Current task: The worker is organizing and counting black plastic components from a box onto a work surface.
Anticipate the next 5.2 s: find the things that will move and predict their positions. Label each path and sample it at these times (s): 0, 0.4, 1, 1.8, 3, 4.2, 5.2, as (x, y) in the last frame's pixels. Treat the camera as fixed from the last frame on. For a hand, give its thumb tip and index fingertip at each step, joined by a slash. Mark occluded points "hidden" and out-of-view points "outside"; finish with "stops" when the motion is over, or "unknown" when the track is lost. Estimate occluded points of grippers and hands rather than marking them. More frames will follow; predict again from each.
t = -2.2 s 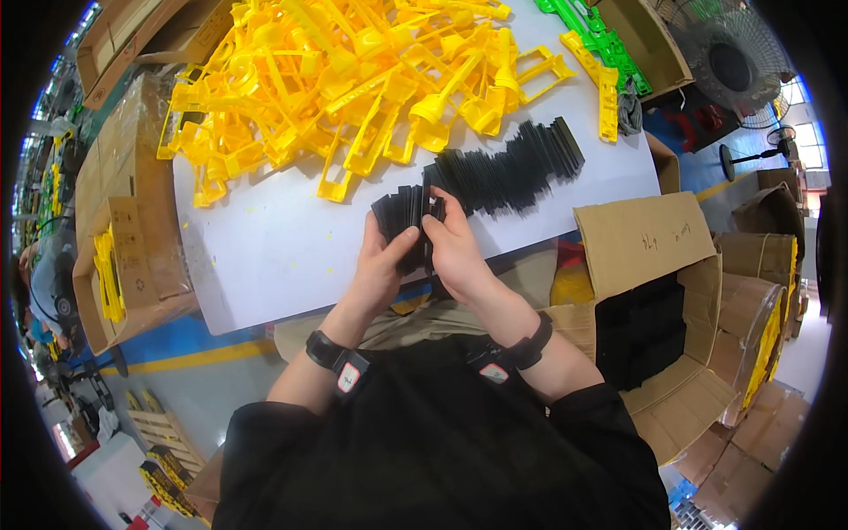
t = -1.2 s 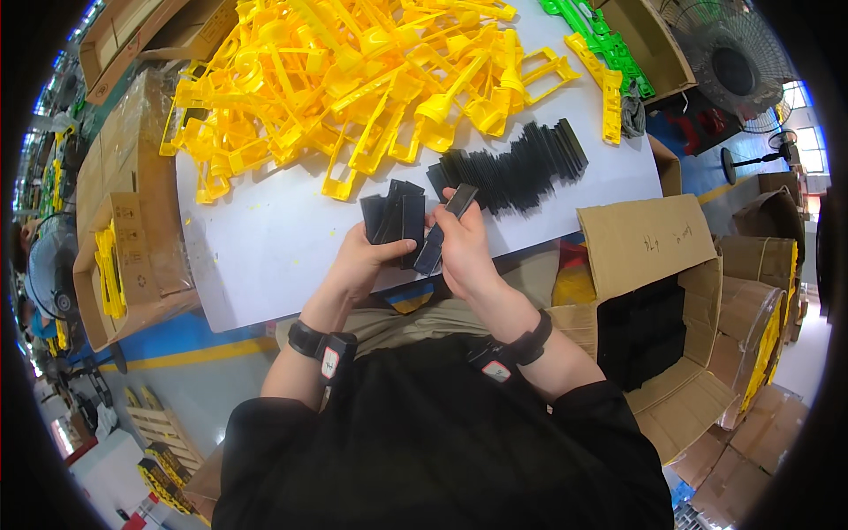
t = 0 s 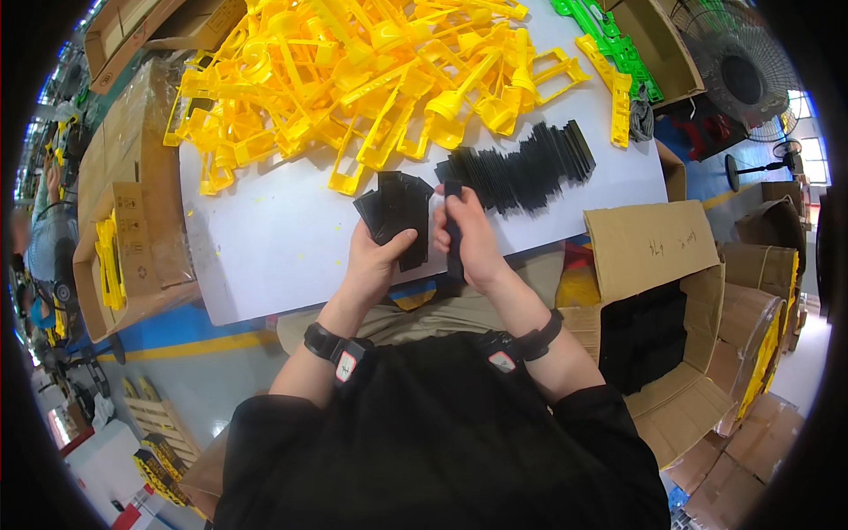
stack of black plastic strips: (400, 215) (399, 204) (405, 213) (409, 222) (411, 230) stops
left hand: (413, 231)/(407, 201) (420, 220)/(405, 189) (383, 219)/(391, 214) (387, 208)/(392, 207) (402, 215)/(390, 205) (398, 206)/(398, 197) (399, 200)/(381, 190)
right hand: (442, 202)/(432, 195) (421, 190)/(431, 181) (399, 193)/(423, 173) (415, 193)/(422, 180) (428, 208)/(426, 175) (415, 209)/(419, 176) (413, 215)/(417, 183)

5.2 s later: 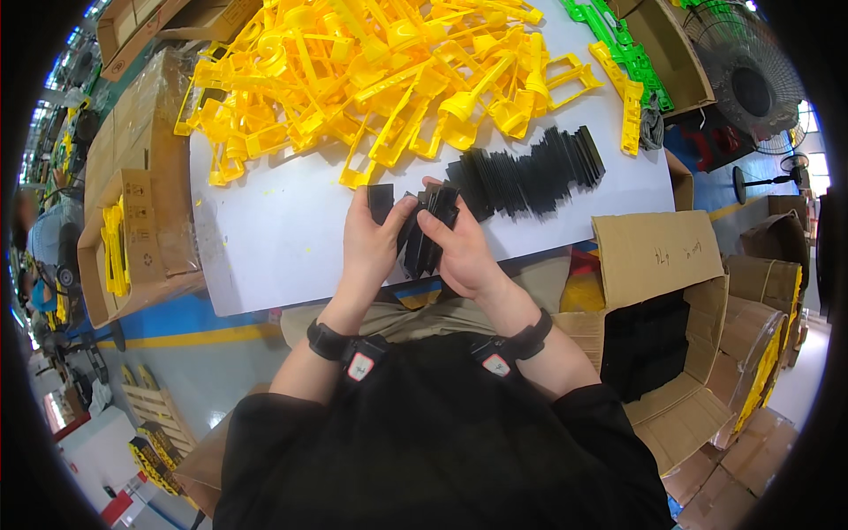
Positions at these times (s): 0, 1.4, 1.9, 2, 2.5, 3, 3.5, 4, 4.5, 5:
stack of black plastic strips: (421, 228) (421, 213) (417, 258) (413, 270) (417, 292) (421, 278) (422, 284) (441, 232) (595, 166) (597, 146)
left hand: (410, 198)/(392, 187) (401, 208)/(418, 208) (422, 234)/(433, 240) (418, 248)/(437, 260) (433, 287)/(444, 281) (421, 255)/(443, 256) (440, 279)/(449, 253) (469, 245)/(463, 210) (527, 233)/(516, 185) (497, 231)/(495, 180)
right hand: (423, 213)/(428, 182) (407, 211)/(422, 183) (419, 232)/(444, 182) (415, 249)/(431, 190) (426, 339)/(417, 238) (429, 325)/(412, 227) (429, 320)/(404, 235) (440, 279)/(458, 211) (582, 193)/(587, 178) (588, 159)/(605, 140)

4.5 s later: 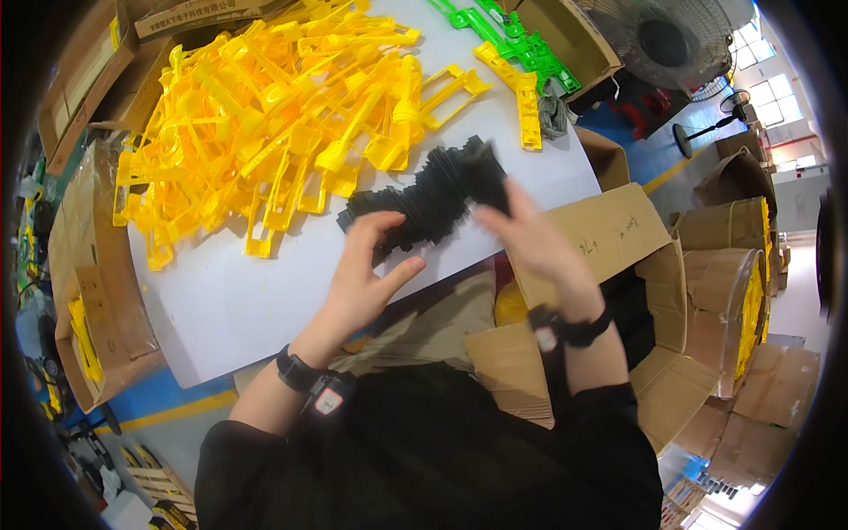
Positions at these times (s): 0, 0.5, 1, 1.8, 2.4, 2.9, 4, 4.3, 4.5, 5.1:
stack of black plastic strips: (485, 178) (500, 151) (517, 144) stops
left hand: (421, 267)/(403, 220) (406, 265)/(388, 218) (381, 250)/(368, 218) (373, 247)/(365, 221) stops
right hand: (474, 210)/(484, 191) (491, 168)/(509, 142) (662, 236)/(658, 217) (562, 297)/(584, 270) (562, 291)/(563, 274) (557, 299)/(553, 277) (536, 293)/(534, 288) (539, 293)/(538, 284) (549, 310)/(550, 294) (602, 279)/(623, 266)

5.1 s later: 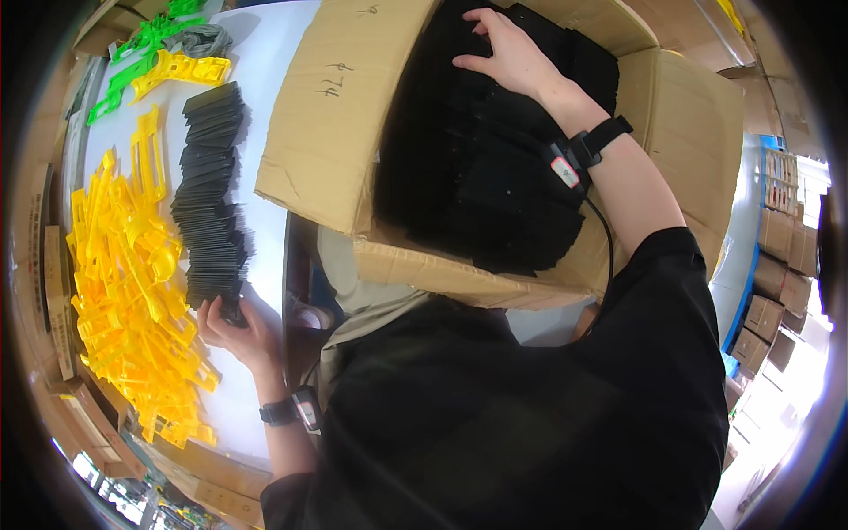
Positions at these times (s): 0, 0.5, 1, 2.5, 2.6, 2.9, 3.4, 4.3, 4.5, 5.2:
right hand: (460, 57)/(470, 18) (449, 86)/(453, 58) (383, 198)/(396, 140) (407, 194)/(403, 135) (406, 195)/(401, 136) (392, 203)/(401, 146) (399, 202)/(401, 140) (386, 197)/(406, 152) (400, 183)/(385, 140) unknown

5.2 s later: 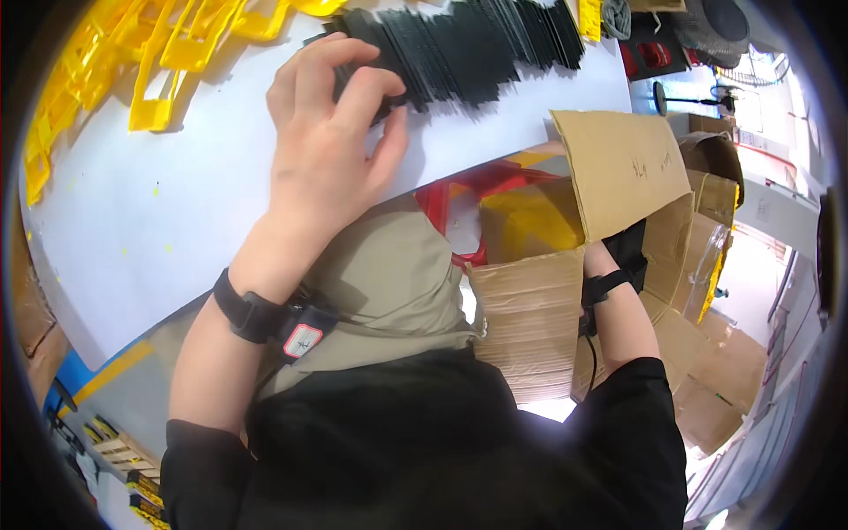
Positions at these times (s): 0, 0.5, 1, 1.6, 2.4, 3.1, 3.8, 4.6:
left hand: (387, 113)/(393, 94) (385, 119)/(385, 109) (357, 118)/(358, 111) (318, 97)/(315, 90) (310, 97)/(309, 90) (302, 96)/(298, 89) (298, 92)/(294, 84) (294, 93)/(290, 86)

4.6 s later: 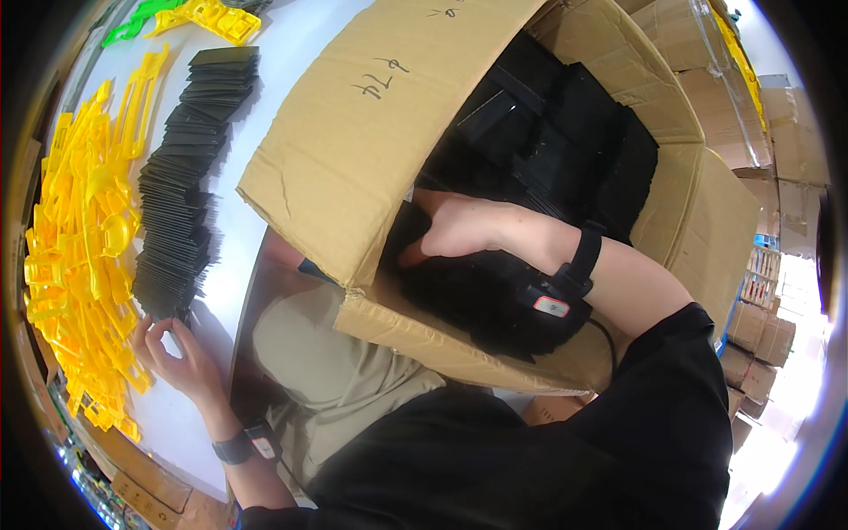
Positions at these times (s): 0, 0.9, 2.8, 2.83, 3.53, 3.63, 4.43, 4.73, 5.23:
stack of black plastic strips: hidden hidden (469, 177) (478, 172) (195, 298) (186, 318) (190, 398) (185, 395) (182, 393)
single black plastic strip: hidden hidden hidden hidden hidden hidden (189, 379) (177, 378) (167, 343)
left hand: (171, 323)/(166, 323) (172, 321)/(167, 322) (183, 321)/(177, 324) (183, 321)/(177, 324) (217, 300)/(169, 256) (201, 314)/(173, 278) (188, 391)/(178, 362) (184, 384)/(172, 373) (178, 377)/(175, 366)
right hand: (408, 259)/(411, 202) (416, 274)/(403, 216) (455, 220)/(430, 173) (463, 217)/(435, 170) (174, 324)/(177, 304) (142, 334)/(171, 321) (226, 435)/(165, 360) (194, 391)/(171, 380) (222, 407)/(168, 386)

